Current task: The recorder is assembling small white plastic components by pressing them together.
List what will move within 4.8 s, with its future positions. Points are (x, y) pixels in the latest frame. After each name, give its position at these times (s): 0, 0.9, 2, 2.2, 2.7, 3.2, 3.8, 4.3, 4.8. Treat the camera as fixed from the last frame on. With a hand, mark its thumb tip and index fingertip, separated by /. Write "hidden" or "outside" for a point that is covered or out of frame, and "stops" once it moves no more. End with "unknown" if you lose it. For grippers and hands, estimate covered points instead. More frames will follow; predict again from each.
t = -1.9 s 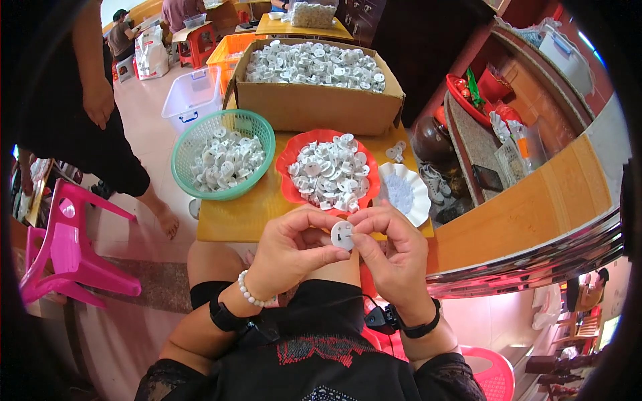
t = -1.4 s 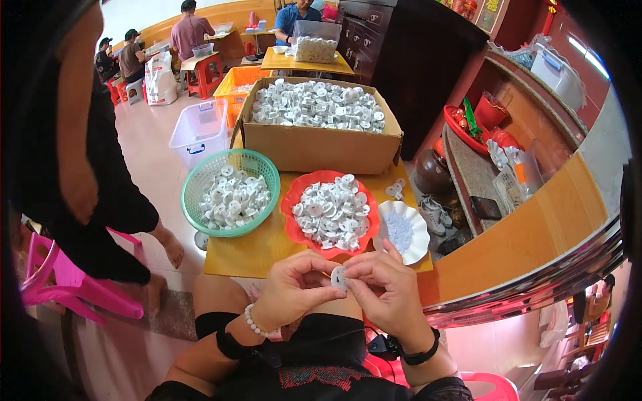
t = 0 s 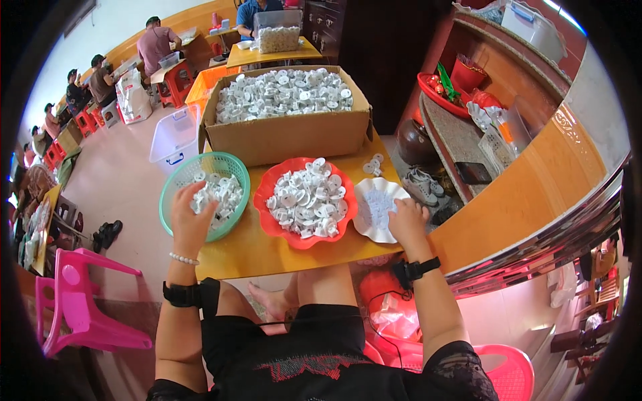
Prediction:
white round plastic component: hidden (299, 200) (329, 255) (325, 256) (324, 254) (323, 253) (328, 258) stops
left hand: (214, 202)/(205, 185) (303, 207)/(300, 197) (318, 267)/(328, 241) (315, 265)/(325, 241) (311, 263)/(322, 241) (311, 262)/(322, 239) (324, 266)/(328, 245) stops
right hand: (390, 213)/(394, 204) (389, 212)/(388, 209) (342, 259)/(347, 247) (337, 258)/(339, 251) (354, 245)/(356, 240) (344, 252)/(340, 246) (347, 258)/(341, 255) (340, 261)/(342, 256) (339, 261)/(343, 257)

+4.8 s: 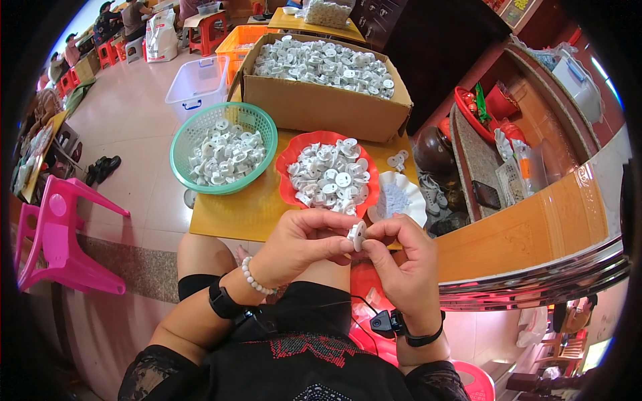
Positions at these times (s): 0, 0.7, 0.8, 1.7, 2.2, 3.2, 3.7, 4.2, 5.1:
white round plastic component: hidden hidden hidden (334, 196) (346, 229) (346, 236) (345, 238) (344, 236) hidden
left hand: (349, 243)/(358, 225) (286, 178)/(289, 159) (304, 189)/(309, 172) (320, 191)/(333, 181) (328, 232)/(344, 211) (331, 242)/(347, 220) (334, 244)/(347, 223) (333, 241)/(345, 220) (282, 168)/(283, 150)
right hand: (367, 245)/(373, 241) (390, 216)/(393, 211) (390, 216)/(393, 210) (403, 208)/(405, 206) (360, 238)/(364, 231) (358, 242)/(363, 240) (355, 245)/(359, 241) (355, 245)/(359, 239) (391, 218)/(394, 213)

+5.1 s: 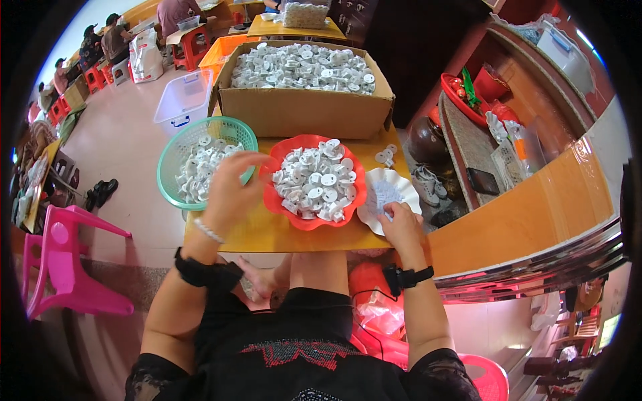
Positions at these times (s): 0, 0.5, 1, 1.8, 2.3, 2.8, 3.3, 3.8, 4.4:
white round plastic component: hidden hidden hidden (332, 231) (326, 241) (325, 248) (325, 245) (318, 240) hidden
left hand: (262, 177)/(262, 159) (329, 181)/(326, 174) (325, 187)/(324, 178) (321, 243)/(334, 218) (318, 255)/(327, 223) (322, 264)/(326, 230) (322, 260)/(326, 228) (318, 254)/(322, 227) (278, 193)/(279, 174)
right hand: (383, 215)/(387, 210) (389, 208)/(388, 205) (388, 209)/(390, 208) (380, 214)/(380, 208) (342, 243)/(346, 241) (337, 254)/(342, 249) (337, 249)/(340, 247) (330, 244)/(336, 243) (383, 217)/(387, 213)

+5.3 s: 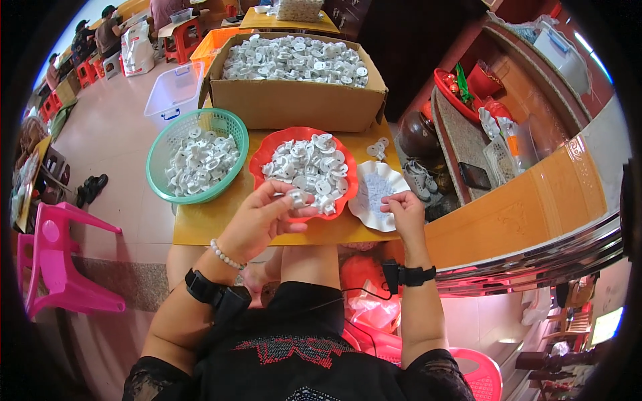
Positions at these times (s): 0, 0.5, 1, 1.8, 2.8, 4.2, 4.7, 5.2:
white round plastic component: (299, 198) (320, 231) (324, 239) (326, 243) hidden hidden hidden hidden
white round plastic component: hidden hidden hidden hidden hidden (299, 200) (319, 223) (319, 227)
left hand: (292, 197)/(295, 191) (320, 245)/(321, 213) (321, 249)/(319, 217) (324, 253)/(326, 228) (225, 169)/(226, 145) (293, 210)/(304, 187) (316, 242)/(317, 203) (313, 243)/(317, 210)
right hand: (389, 200)/(388, 198) (353, 224)/(349, 214) (338, 234)/(338, 223) (343, 242)/(344, 233) (377, 209)/(379, 206) (392, 196)/(390, 189) (331, 221)/(337, 215) (323, 229)/(332, 224)

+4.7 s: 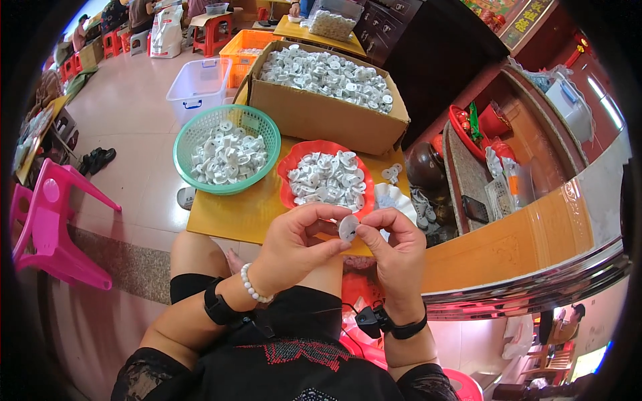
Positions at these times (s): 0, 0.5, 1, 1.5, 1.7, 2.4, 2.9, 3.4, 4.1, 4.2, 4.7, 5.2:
white round plastic component: (348, 228) (348, 232) (347, 232) (285, 160) hidden hidden hidden hidden hidden hidden hidden hidden
white round plastic component: hidden hidden hidden hidden hidden hidden (319, 177) (337, 212) (346, 237) (346, 239) stops
left hand: (344, 245)/(348, 211) (340, 245)/(350, 215) (340, 246)/(350, 220) (281, 177)/(283, 152) (232, 147)/(230, 124) (318, 194)/(316, 189) (317, 180)/(311, 178) (322, 213)/(335, 198) (339, 245)/(348, 223) (339, 245)/(349, 224) (339, 251)/(350, 232) (340, 250)/(349, 231)
right hand: (360, 227)/(365, 223) (352, 233)/(360, 230) (353, 237)/(358, 234) (387, 214)/(388, 210) (386, 223)/(387, 218) (392, 219)/(394, 217) (394, 220)/(396, 220) (393, 217)/(391, 211) (354, 247)/(362, 241) (353, 247)/(361, 242) (348, 255)/(355, 247) (353, 247)/(359, 245)

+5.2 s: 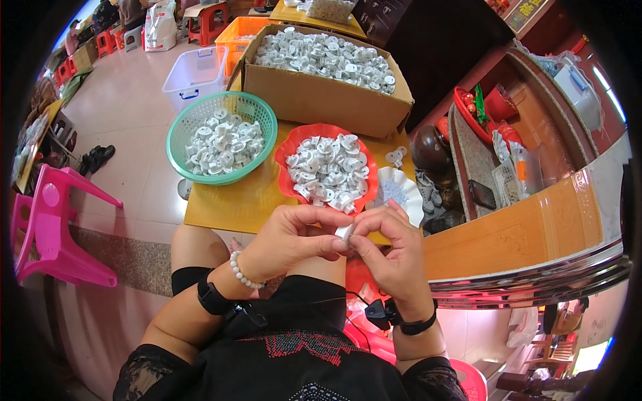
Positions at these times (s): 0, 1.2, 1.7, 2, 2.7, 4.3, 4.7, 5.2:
white round plastic component: hidden hidden (310, 165) (325, 188) (340, 214) (345, 215) (241, 124) hidden
left hand: (342, 243)/(351, 221) (307, 193)/(311, 181) (309, 164)/(313, 152) (316, 184)/(329, 176) (325, 203)/(335, 205) (334, 212)/(339, 213) (243, 130)/(242, 122) (312, 199)/(322, 186)
right hand: (356, 239)/(363, 236) (388, 209)/(391, 208) (398, 204)/(398, 203) (398, 207)/(395, 203) (353, 217)/(356, 217) (353, 223)/(358, 222) (395, 200)/(396, 198) (384, 214)/(386, 212)

